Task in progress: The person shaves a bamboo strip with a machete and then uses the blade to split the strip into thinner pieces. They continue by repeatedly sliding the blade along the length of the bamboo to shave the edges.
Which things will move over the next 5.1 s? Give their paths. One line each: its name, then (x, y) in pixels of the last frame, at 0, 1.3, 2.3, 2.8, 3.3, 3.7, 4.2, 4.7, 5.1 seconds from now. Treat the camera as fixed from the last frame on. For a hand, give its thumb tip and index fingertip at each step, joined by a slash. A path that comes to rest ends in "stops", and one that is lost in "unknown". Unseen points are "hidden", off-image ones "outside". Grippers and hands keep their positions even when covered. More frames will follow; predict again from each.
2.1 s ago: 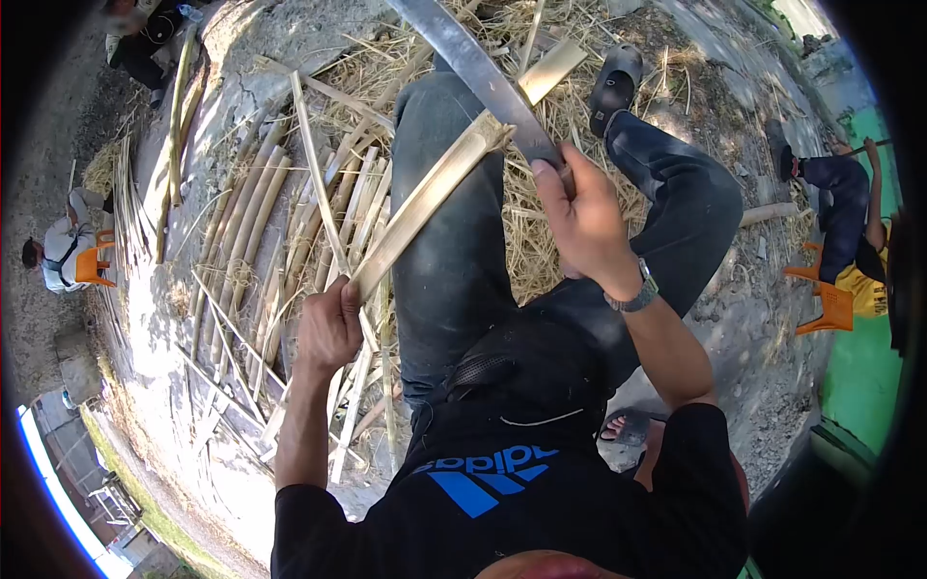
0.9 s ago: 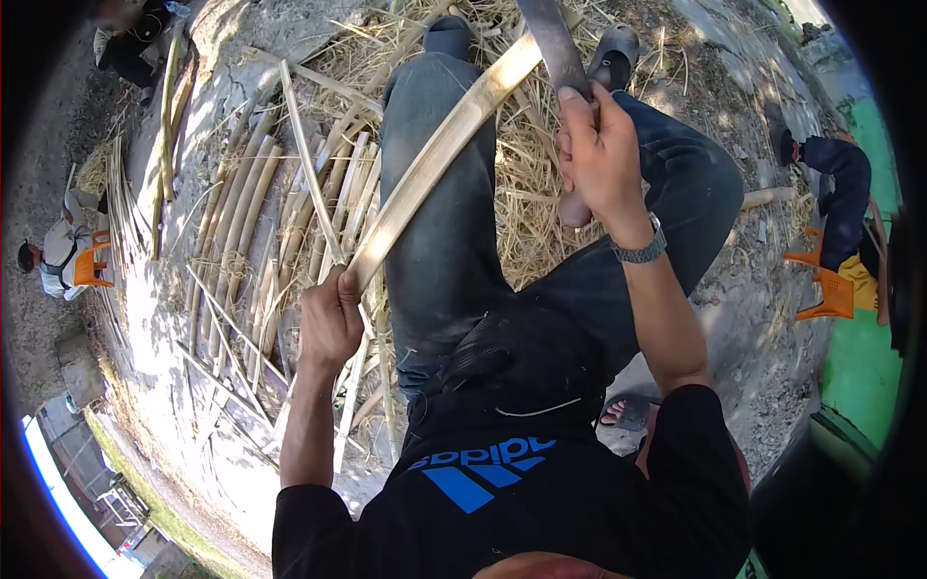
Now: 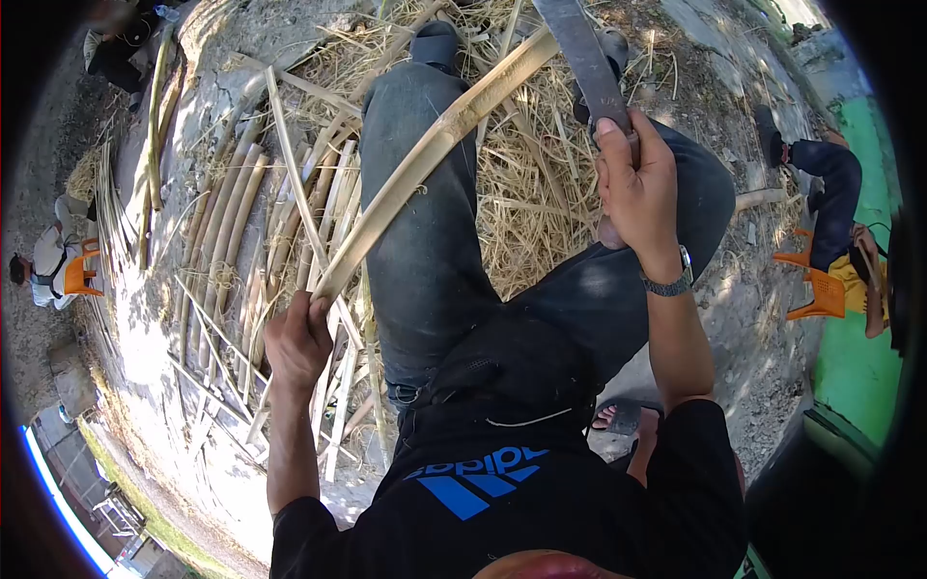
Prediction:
machete: (594, 75) (550, 72) (426, 105) (559, 59) (551, 58) (513, 74) (463, 101) (552, 59) (526, 74)
flat bamboo strip: (398, 188) (382, 186) (381, 203) (377, 199) (375, 200) (368, 203) (376, 208) (376, 202) (375, 210)
left hand: (319, 292)/(313, 307) (290, 282)/(290, 307) (308, 292)/(307, 313) (292, 303)/(289, 318) (287, 302)/(285, 321) (290, 299)/(286, 313) (293, 297)/(291, 311) (293, 294)/(294, 291) (296, 293)/(300, 298)
right hand: (602, 121)/(599, 131) (581, 136)/(581, 128) (477, 170)/(493, 171) (572, 110)/(573, 121) (566, 109)/(571, 125) (543, 131)/(550, 139) (515, 171)/(528, 176) (562, 106)/(576, 114) (546, 129)/(554, 133)

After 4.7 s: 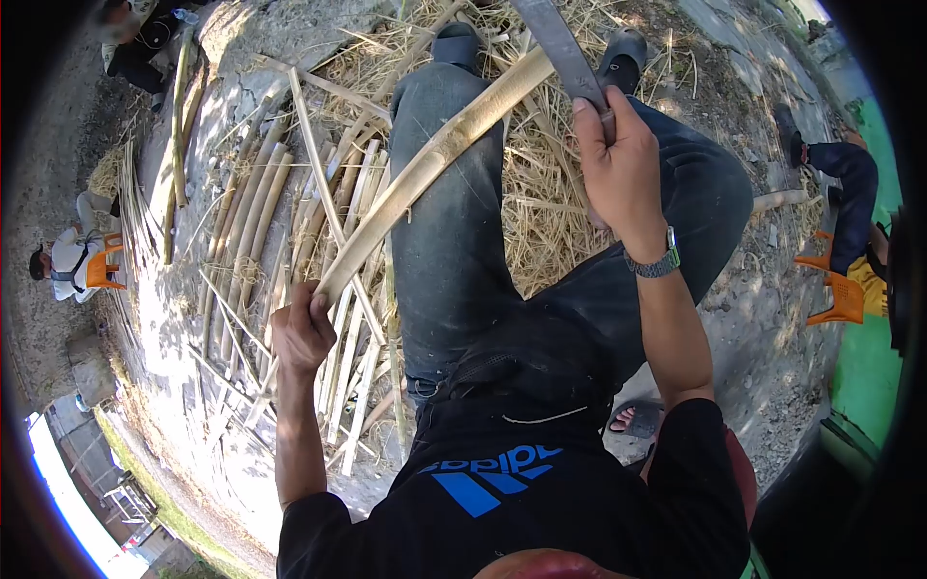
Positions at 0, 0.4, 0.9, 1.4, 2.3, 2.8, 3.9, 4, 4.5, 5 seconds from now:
machete: (565, 58) (541, 72) (576, 53) (490, 83) (506, 89) (464, 121) (586, 87) (605, 70) (597, 75) (422, 180)
flat bamboo strip: (398, 198) (398, 207) (406, 200) (413, 195) (410, 186) (412, 174) (411, 216) (402, 213) (405, 196) (397, 198)
left hand: (316, 287)/(318, 284) (319, 285)/(323, 291) (333, 275)/(328, 291) (340, 266)/(333, 283) (335, 262)/(332, 280) (346, 252)/(345, 273) (298, 376)/(291, 385) (286, 366)/(276, 377) (309, 325)/(290, 340) (320, 315)/(297, 339)
right hand: (576, 104)/(590, 112) (561, 126)/(570, 131) (589, 102)/(590, 122) (543, 152)/(558, 156) (552, 137)/(557, 155) (513, 188)/(526, 193) (596, 125)/(605, 129) (612, 104)/(614, 115) (602, 112)/(606, 123) (476, 232)/(497, 224)

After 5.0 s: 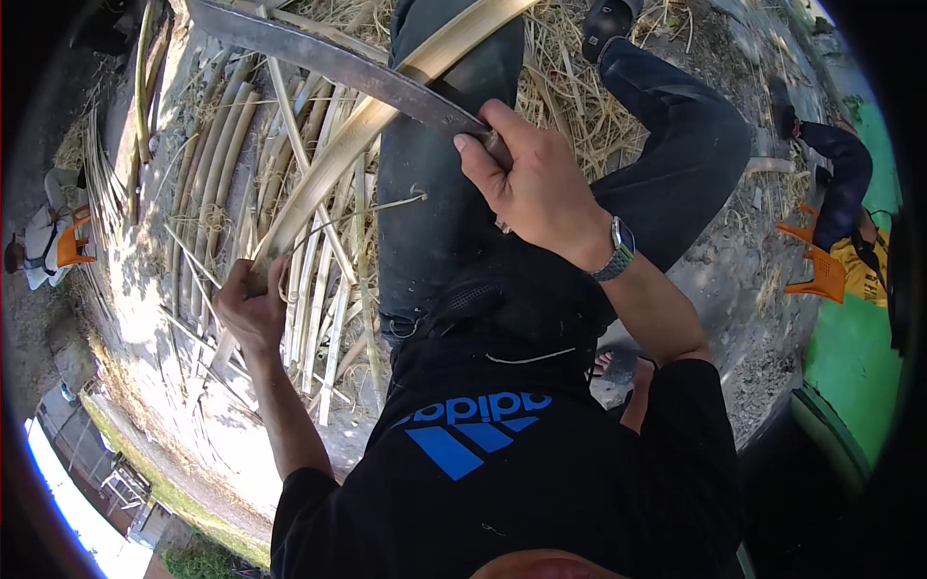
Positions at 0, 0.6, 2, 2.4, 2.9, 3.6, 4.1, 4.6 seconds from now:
machete: (398, 93) (574, 28) (376, 201) (471, 140) (492, 176) (485, 206) stops
flat bamboo strip: (369, 119) (368, 114) (350, 116) (352, 130) (249, 84) (311, 95) stops
left hand: (283, 251)/(260, 280) (276, 248)/(258, 279) (287, 238)/(270, 263) (302, 231)/(287, 270) (231, 213)/(242, 243) (288, 207)/(285, 258) stops
right hand: (460, 146)/(483, 139) (577, 101)/(592, 54) (491, 304)/(436, 174) (590, 219)/(579, 173) (618, 237)/(620, 208) (650, 414)/(627, 364) (673, 382)/(683, 372) (773, 427)/(786, 429)

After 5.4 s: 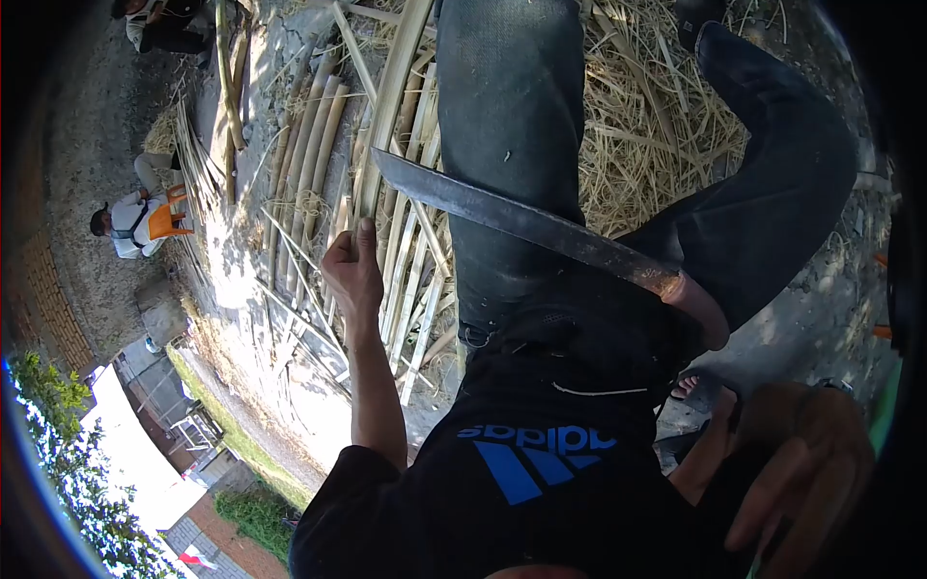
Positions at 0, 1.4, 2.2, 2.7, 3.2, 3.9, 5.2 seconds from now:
machete: (562, 236) (562, 236) hidden (628, 47) (547, 44) (527, 50) (494, 36)
flat bamboo strip: (394, 80) (410, 43) (475, 21) (540, 73) (547, 78) (564, 16) (532, 26)
left hand: (366, 213)/(365, 258) (370, 211)/(367, 253) (363, 196)/(361, 218) (368, 203)/(358, 215) (379, 201)/(358, 228) (368, 203)/(357, 236) (349, 201)/(345, 241)

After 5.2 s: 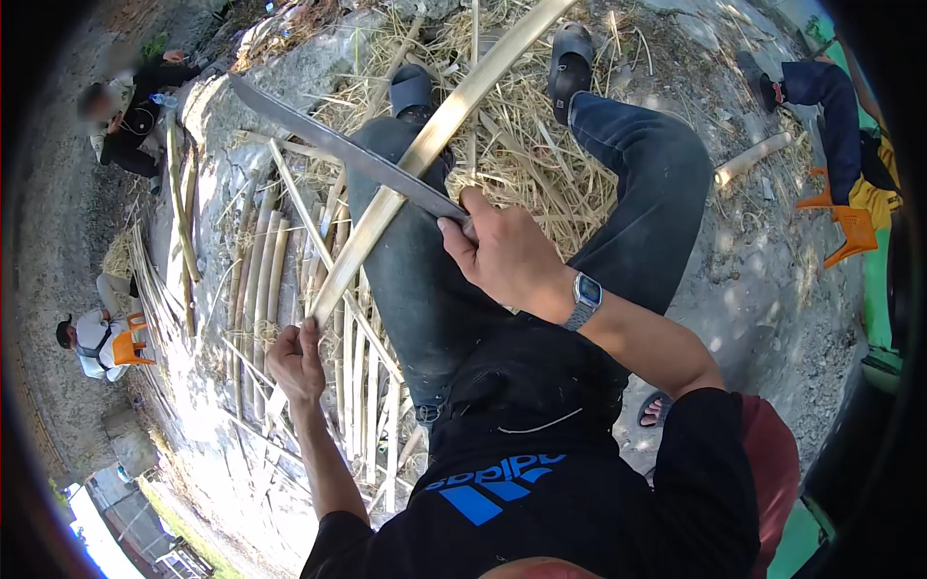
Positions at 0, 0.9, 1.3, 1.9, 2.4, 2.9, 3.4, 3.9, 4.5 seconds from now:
machete: (391, 175) (525, 34) (459, 114) (397, 209) (419, 110) (396, 134) (397, 152) (396, 139) (464, 85)
flat bamboo strip: (420, 156) (403, 185) (418, 188) (401, 168) (417, 175) (413, 182) (415, 193) (418, 173) (409, 149)
left hand: (308, 313)/(308, 347) (328, 321)/(336, 352) (315, 342)/(317, 381) (325, 327)/(332, 347) (318, 322)/(323, 344) (333, 320)/(340, 351) (341, 322)/(349, 347) (339, 328)/(347, 351) (274, 395)/(285, 411)
right hand: (455, 210)/(476, 204) (539, 65)/(554, 77) (497, 172)/(518, 167) (461, 251)/(482, 246) (463, 161)/(490, 168) (455, 173)/(480, 181) (449, 192)/(468, 190) (448, 190)/(471, 200) (502, 140)/(514, 159)

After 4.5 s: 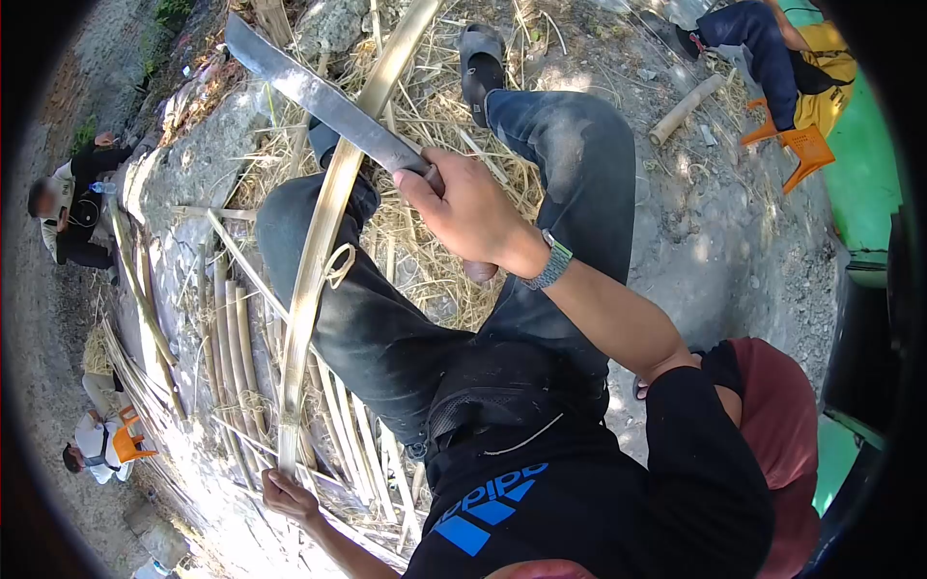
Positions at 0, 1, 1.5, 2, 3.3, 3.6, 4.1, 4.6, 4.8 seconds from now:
machete: (358, 127) (375, 120) (432, 74) (385, 120) (389, 82) (353, 131) (366, 139) (406, 156) (443, 150)
flat bamboo strip: (333, 195) (337, 209) (348, 240) (360, 246) (366, 206) (348, 202) (360, 201) (396, 210) (417, 211)
left hand: (268, 468)/(284, 479) (268, 448)/(287, 465) (270, 437)/(294, 457) (291, 415)/(314, 436) (273, 363)/(303, 389) (261, 354)/(289, 374) (290, 363)/(296, 379) (283, 336)/(284, 360) (301, 327)/(296, 355)
right hand: (405, 176)/(425, 191) (417, 179)/(432, 187) (436, 111)/(459, 126) (403, 182)/(423, 195) (409, 125)/(429, 144) (380, 172)/(407, 182) (393, 183)/(408, 193) (436, 223)/(442, 222) (466, 216)/(476, 220)

